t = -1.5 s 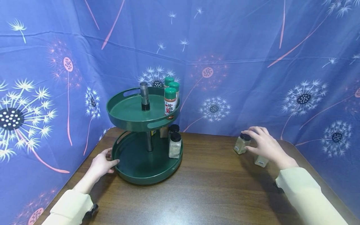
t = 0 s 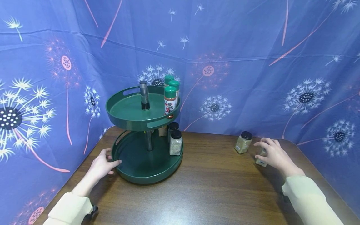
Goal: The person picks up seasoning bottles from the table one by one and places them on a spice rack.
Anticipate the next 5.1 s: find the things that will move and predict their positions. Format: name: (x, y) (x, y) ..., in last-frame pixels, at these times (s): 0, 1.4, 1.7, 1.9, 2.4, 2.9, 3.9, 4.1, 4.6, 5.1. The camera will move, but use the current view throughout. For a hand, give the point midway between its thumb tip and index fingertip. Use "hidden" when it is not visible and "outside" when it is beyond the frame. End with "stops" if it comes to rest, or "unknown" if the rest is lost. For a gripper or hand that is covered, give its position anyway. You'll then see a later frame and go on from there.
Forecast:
square glass spice jar with black lid: (262, 159) (262, 159) (262, 158) (262, 158) (260, 153) (255, 149) (237, 141) (233, 141) (221, 140) (210, 141)
right hand: (260, 152) (264, 157) (264, 157) (263, 156) (261, 151) (256, 146) (239, 141) (234, 140) (222, 139) (211, 140)

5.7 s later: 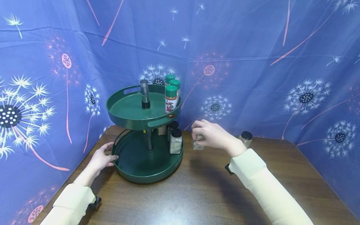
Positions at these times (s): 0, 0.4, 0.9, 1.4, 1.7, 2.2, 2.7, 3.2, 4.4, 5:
square glass spice jar with black lid: (199, 142) (191, 145) (179, 149) (174, 152) (172, 153) (171, 155) (170, 155) (171, 153) (173, 151) (173, 151)
left hand: (117, 150) (117, 151) (117, 152) (117, 153) (117, 154) (117, 153) (117, 154) (117, 154) (116, 145) (120, 141)
right hand: (199, 142) (190, 145) (179, 149) (173, 153) (171, 155) (169, 158) (169, 157) (167, 153) (216, 135) (235, 136)

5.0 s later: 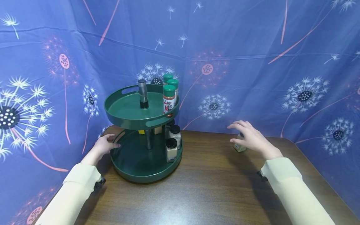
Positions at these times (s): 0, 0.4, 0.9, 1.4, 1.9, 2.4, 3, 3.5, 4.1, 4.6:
right hand: (233, 135) (239, 136) (240, 136) (239, 136) (237, 137) (237, 138) (239, 139) stops

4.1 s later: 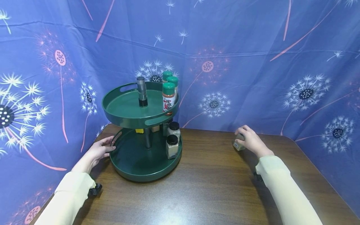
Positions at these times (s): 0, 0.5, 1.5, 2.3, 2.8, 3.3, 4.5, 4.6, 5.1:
black-lidded glass jar of greenish seasoning: (239, 142) (240, 140) (238, 135) (226, 133) (214, 135) (204, 137) (181, 145) (179, 146) (174, 148)
left hand: (116, 143) (116, 143) (115, 146) (115, 150) (115, 152) (115, 145) (117, 143) stops
right hand: (240, 139) (241, 137) (237, 130) (225, 129) (214, 131) (203, 134) (180, 142) (178, 143) (172, 146)

